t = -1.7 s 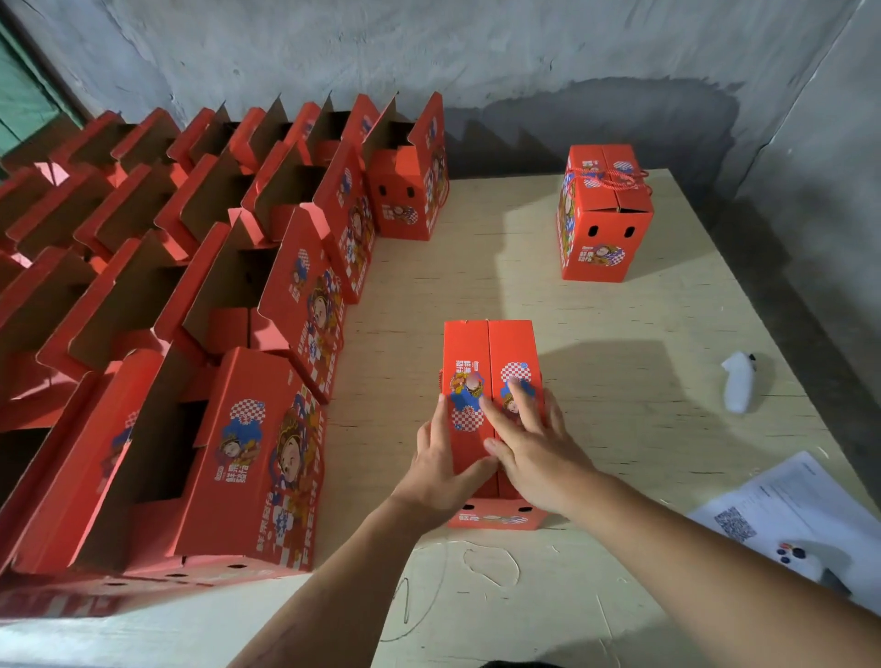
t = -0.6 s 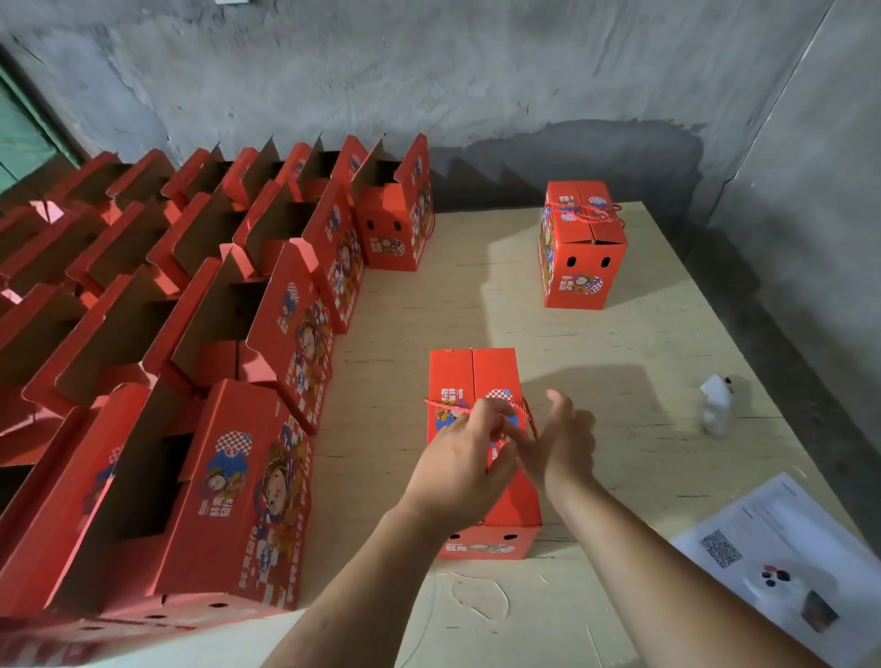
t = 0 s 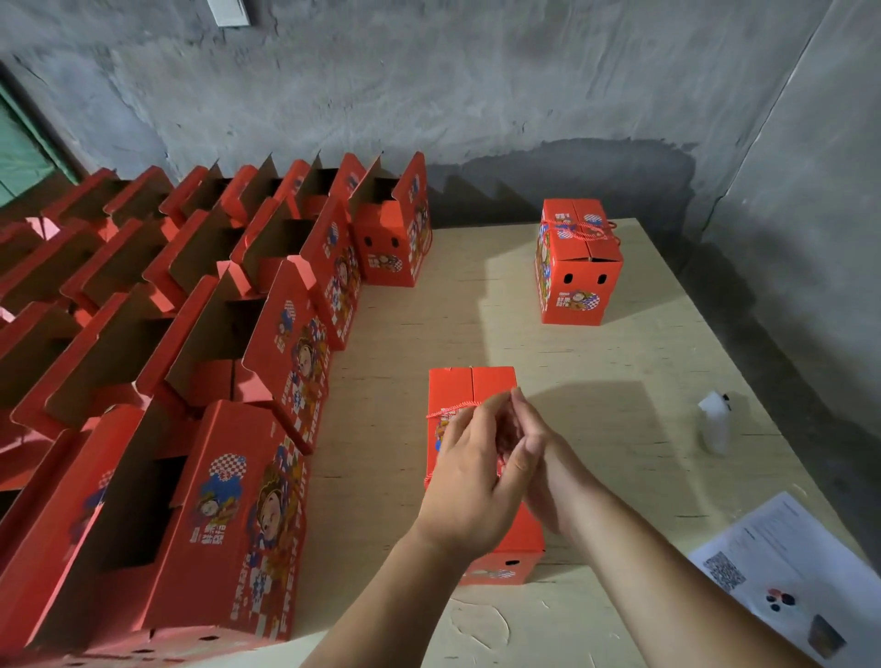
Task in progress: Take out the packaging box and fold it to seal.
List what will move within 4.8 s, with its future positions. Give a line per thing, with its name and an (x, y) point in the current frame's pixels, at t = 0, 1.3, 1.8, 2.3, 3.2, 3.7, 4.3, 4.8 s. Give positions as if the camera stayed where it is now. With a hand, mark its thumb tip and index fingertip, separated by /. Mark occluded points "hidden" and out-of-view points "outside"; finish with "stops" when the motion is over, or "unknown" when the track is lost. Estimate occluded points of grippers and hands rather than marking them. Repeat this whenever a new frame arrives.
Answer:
red cartoon-printed gift box with rope handles: (482, 472) (488, 446) hidden hidden hidden (504, 248) stops
red cartoon-printed gift box with rope handles: (186, 530) (186, 530) (186, 530) (186, 530) (186, 530) (186, 530) (252, 510) (412, 493)
left hand: (534, 436)/(515, 396) (533, 343)/(533, 296) unknown
right hand: (510, 392)/(467, 419) (493, 299)/(473, 312) unknown

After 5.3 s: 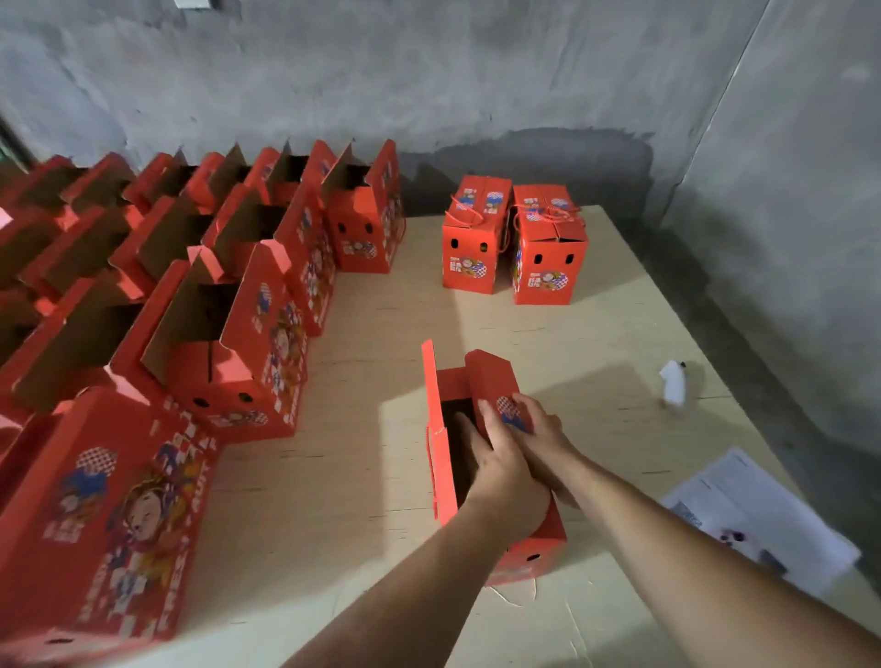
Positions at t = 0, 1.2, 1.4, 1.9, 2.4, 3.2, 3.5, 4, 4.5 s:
red cartoon-printed gift box with rope handles: (489, 461) (476, 473) (478, 475) (495, 482) (492, 479) (500, 479) (504, 478) (490, 477) (492, 476)
left hand: (538, 474)/(489, 401) (483, 425)/(463, 369) (494, 417)/(479, 376) (488, 415)/(470, 377) (467, 412)/(460, 375) (493, 452)/(486, 413) (486, 462)/(480, 412) (490, 450)/(487, 431) (496, 454)/(488, 431)
right hand: (496, 419)/(513, 394) (507, 404)/(517, 356) (502, 408)/(511, 355) (491, 419)/(493, 368) (481, 427)/(485, 377) (492, 423)/(485, 383) (484, 433)/(479, 389) (504, 506)/(514, 434) (512, 492)/(509, 437)

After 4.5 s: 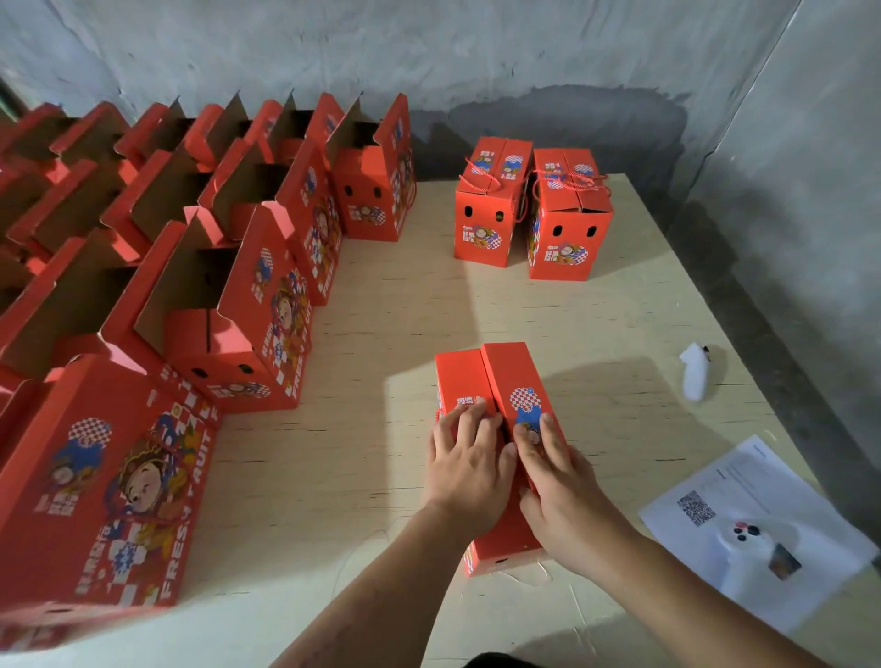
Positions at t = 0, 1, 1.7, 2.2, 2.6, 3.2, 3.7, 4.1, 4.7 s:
red cartoon-printed gift box with rope handles: (498, 456) (497, 458) (499, 459) (502, 459) (501, 460) (505, 457) (503, 458) (510, 452) (520, 450)
left hand: (508, 440)/(500, 415) (523, 477)/(498, 407) (518, 478)/(500, 416) (497, 487)/(511, 469) (496, 486)/(505, 456) (521, 456)/(515, 405) (521, 453)/(509, 405) (527, 388)/(503, 352) (525, 404)/(502, 367)
right hand: (523, 480)/(523, 422) (521, 500)/(526, 436) (514, 506)/(523, 440) (520, 504)/(528, 445) (515, 504)/(528, 439) (530, 526)/(532, 464) (521, 520)/(531, 472) (534, 480)/(542, 428) (490, 360)/(494, 342)

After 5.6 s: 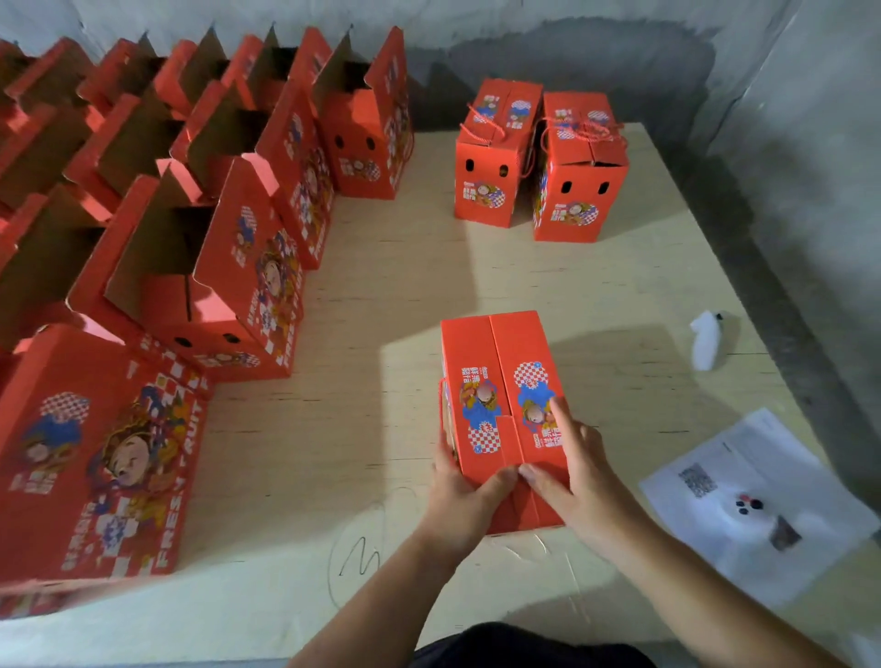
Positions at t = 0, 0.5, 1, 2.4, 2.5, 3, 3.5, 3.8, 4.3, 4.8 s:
red cartoon-printed gift box with rope handles: (504, 419) (505, 430) stops
left hand: (520, 471)/(468, 420) (479, 449)/(472, 448) (491, 446)/(465, 401) (509, 460)/(509, 431) (508, 461)/(510, 431) (504, 461)/(498, 444) (517, 466)/(507, 433) (540, 549)/(497, 418) (534, 528)/(507, 436) (512, 481)/(513, 444)
right hand: (524, 469)/(559, 395) (505, 484)/(547, 402) (533, 466)/(525, 397) (518, 454)/(527, 402) (518, 453)/(525, 401) (517, 449)/(527, 401) (530, 457)/(538, 410) (522, 463)/(538, 406) (544, 466)/(551, 410) (518, 482)/(558, 412)

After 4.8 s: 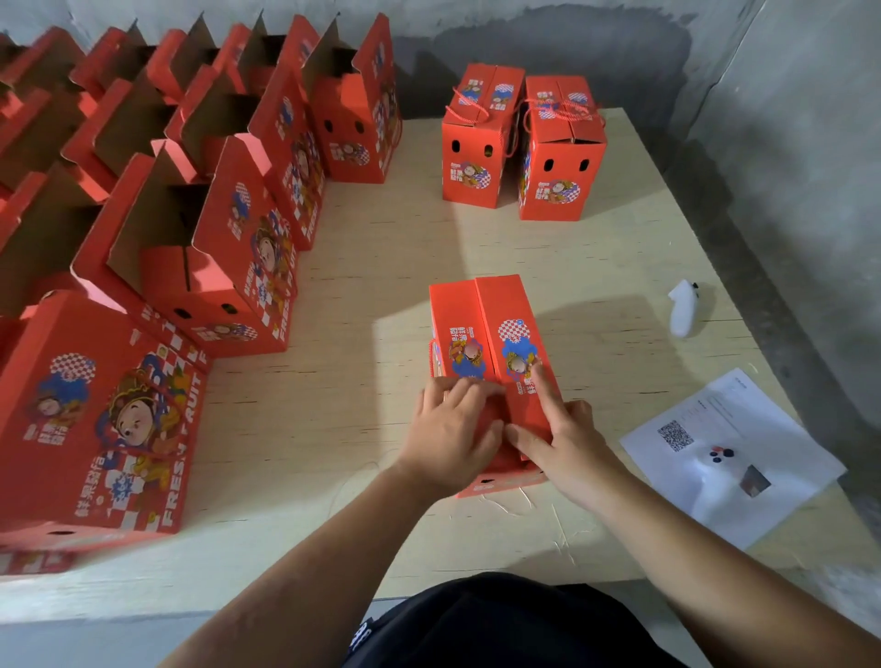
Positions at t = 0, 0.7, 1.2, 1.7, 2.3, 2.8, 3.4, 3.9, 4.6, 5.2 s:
left hand: (497, 421)/(498, 392) (538, 467)/(501, 355) (501, 452)/(508, 391) (514, 418)/(500, 391) (485, 387)/(492, 364) (475, 361)/(485, 342) (489, 326)/(482, 327) (470, 327)/(472, 316) (474, 323)/(472, 296) (504, 444)/(491, 387)
right hand: (502, 425)/(538, 359) (517, 406)/(529, 351) (523, 387)/(526, 327) (523, 371)/(530, 315) (497, 333)/(512, 293) (498, 314)/(494, 273) (508, 296)/(508, 246) (482, 323)/(486, 275) (481, 318)/(485, 274) (490, 433)/(518, 335)

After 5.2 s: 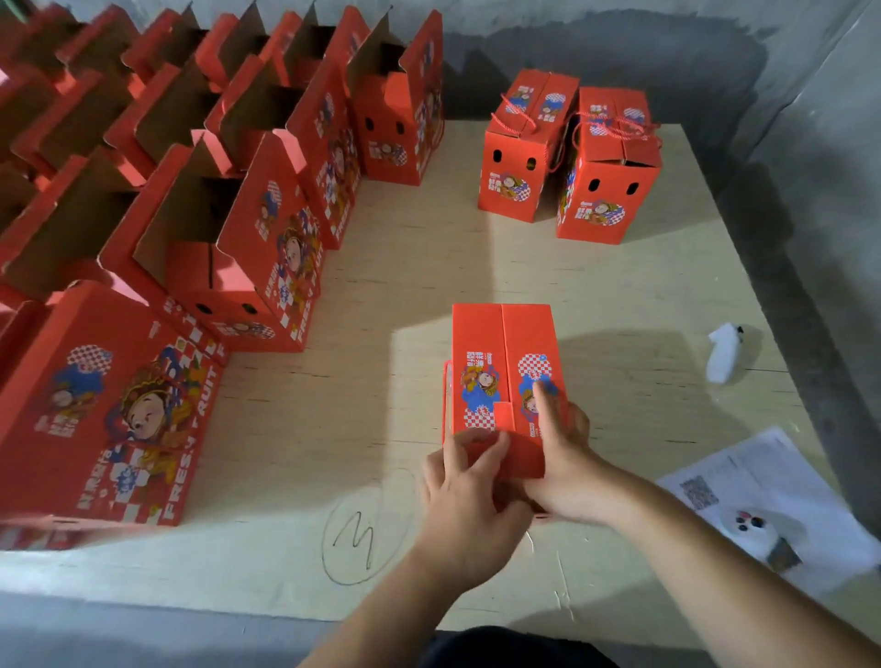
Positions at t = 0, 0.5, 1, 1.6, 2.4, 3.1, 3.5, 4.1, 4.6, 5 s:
red cartoon-printed gift box with rope handles: (505, 408) (514, 416) (513, 415) (512, 415) (514, 416) (537, 417) (559, 348) (508, 232) (424, 139) (457, 147)
left hand: (514, 499)/(506, 431) (525, 483)/(533, 423) (521, 491)/(507, 422) (458, 402)/(456, 395) (453, 401)/(457, 382) (506, 347)/(483, 259) (444, 386)/(446, 354) (435, 395)/(448, 374) (392, 168)/(394, 161) (429, 170)/(440, 159)
right hand: (500, 478)/(541, 376) (519, 468)/(527, 390) (509, 452)/(521, 398) (550, 413)/(544, 406) (561, 402)/(545, 358) (539, 277)/(533, 287) (536, 141)/(518, 144) (476, 81)/(468, 93) (430, 10)/(426, 15) (440, 33)/(439, 32)

